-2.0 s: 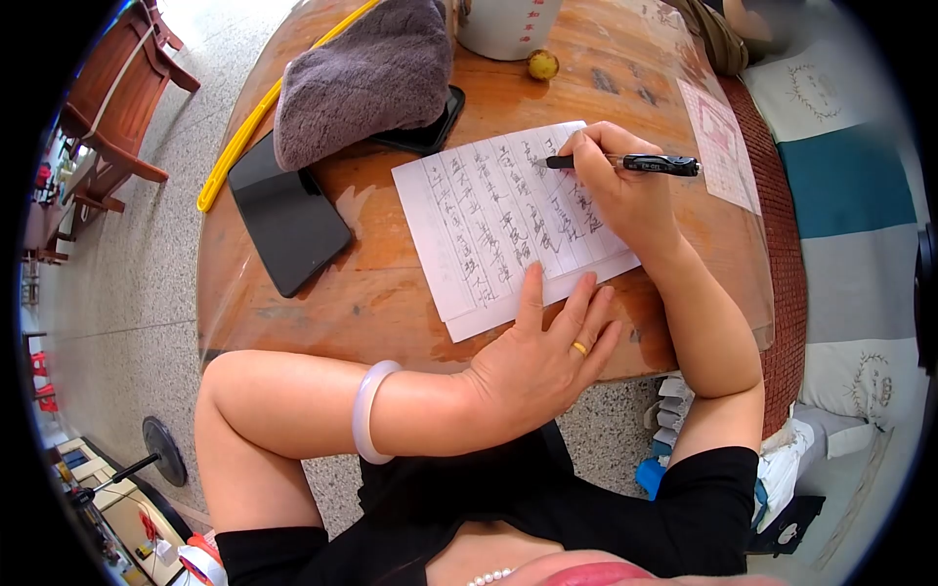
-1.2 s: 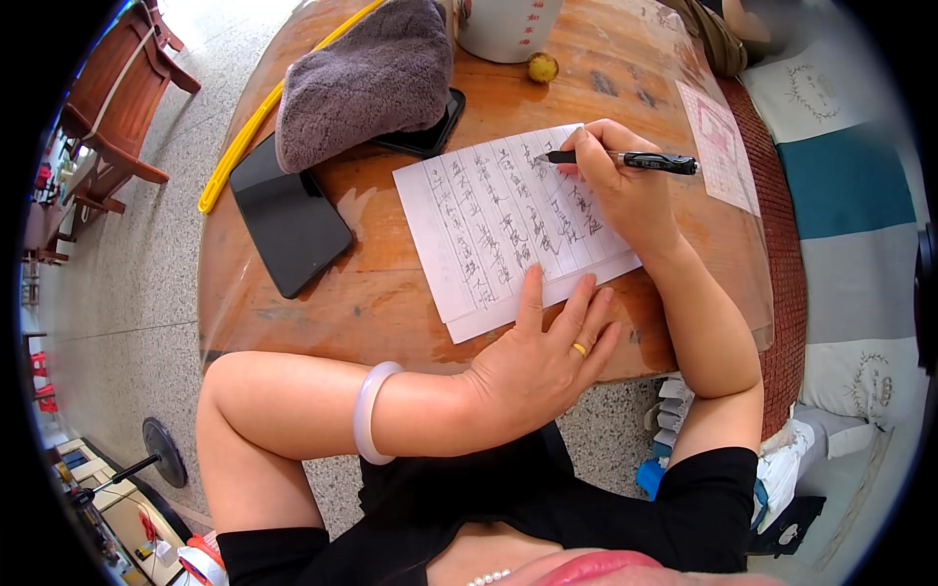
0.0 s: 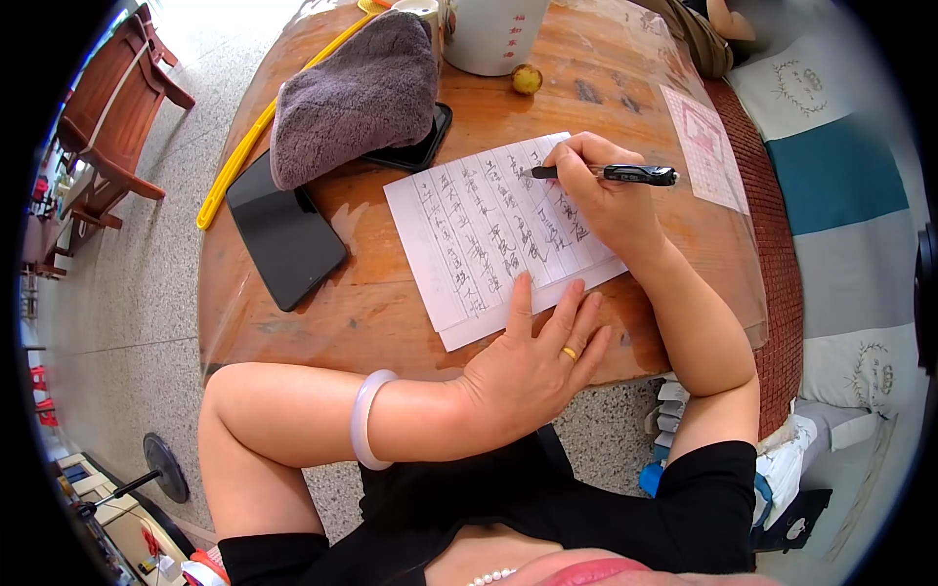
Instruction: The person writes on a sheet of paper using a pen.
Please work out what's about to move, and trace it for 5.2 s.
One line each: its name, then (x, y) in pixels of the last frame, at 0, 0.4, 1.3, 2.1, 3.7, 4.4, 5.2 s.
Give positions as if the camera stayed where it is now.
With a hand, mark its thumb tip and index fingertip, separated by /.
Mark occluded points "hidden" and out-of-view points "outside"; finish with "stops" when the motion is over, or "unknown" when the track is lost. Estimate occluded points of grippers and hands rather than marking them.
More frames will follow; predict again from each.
black pen: (601, 173) (600, 170) (602, 171) (628, 159) (608, 176) stops
right hand: (560, 152)/(557, 165) (560, 150)/(560, 162) (561, 150)/(563, 166) (586, 141)/(577, 162) (565, 161)/(568, 179) (566, 157)/(567, 175) (570, 151)/(572, 173)

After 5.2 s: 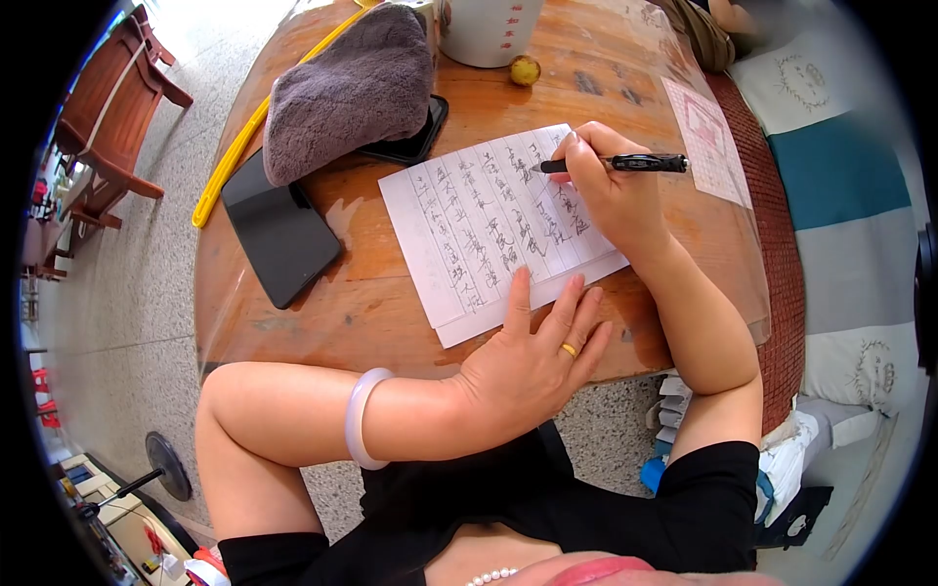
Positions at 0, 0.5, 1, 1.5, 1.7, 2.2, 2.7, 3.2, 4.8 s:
black pen: (610, 164) (612, 164) (623, 144) (638, 138) (651, 135) (635, 145) stops
right hand: (570, 143)/(572, 165) (574, 144)/(572, 167) (588, 116)/(579, 137) (612, 101)/(596, 114) (621, 100)/(606, 118) (603, 116)/(587, 129) (592, 122)/(581, 134) stops

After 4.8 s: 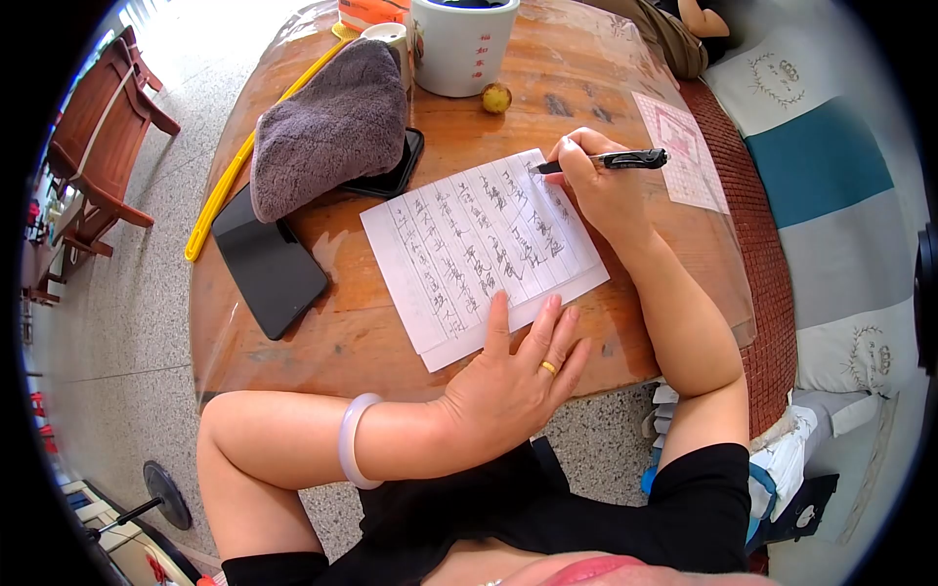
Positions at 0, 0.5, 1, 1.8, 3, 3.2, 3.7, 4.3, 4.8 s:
black pen: (598, 161) (598, 161) (595, 162) (612, 150) (620, 151) (656, 176) (648, 258) (645, 246) (649, 248)
right hand: (561, 146)/(555, 158) (560, 148)/(556, 157) (561, 141)/(553, 155) (577, 122)/(572, 135) (584, 124)/(574, 136) (618, 161)/(605, 176) (614, 228)/(604, 239) (615, 218)/(605, 228) (618, 220)/(608, 233)

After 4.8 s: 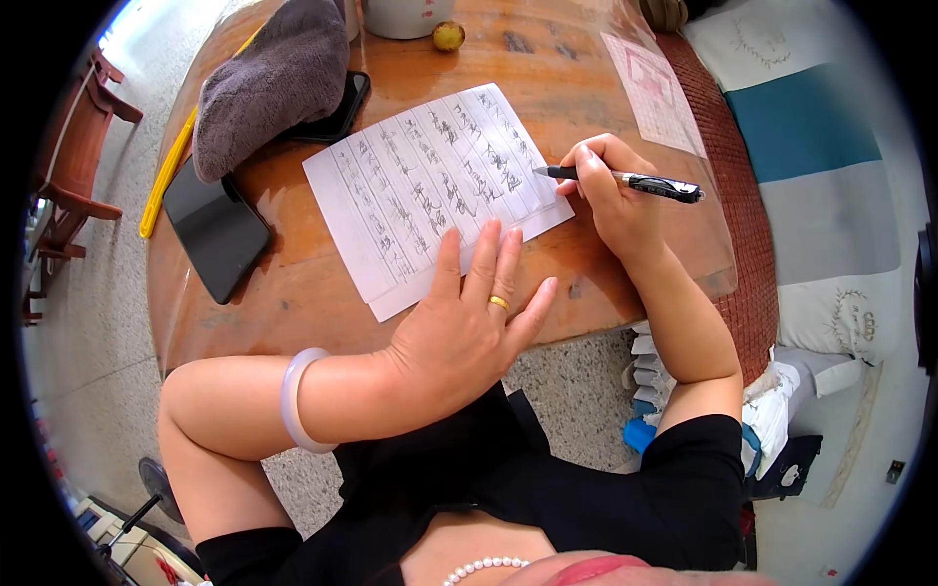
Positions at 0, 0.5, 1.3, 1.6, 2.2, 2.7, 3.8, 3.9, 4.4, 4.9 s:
black pen: (617, 180) (615, 177) (620, 179) (623, 181) (629, 176) (638, 190) (640, 193) (643, 190) (632, 198) (629, 198)
right hand: (581, 150)/(570, 165) (581, 146)/(570, 160) (585, 148)/(575, 167) (588, 150)/(576, 169) (594, 147)/(581, 164) (604, 159)/(593, 179) (600, 163)/(589, 180) (603, 159)/(591, 177) (594, 168)/(582, 186) (594, 167)/(583, 185)

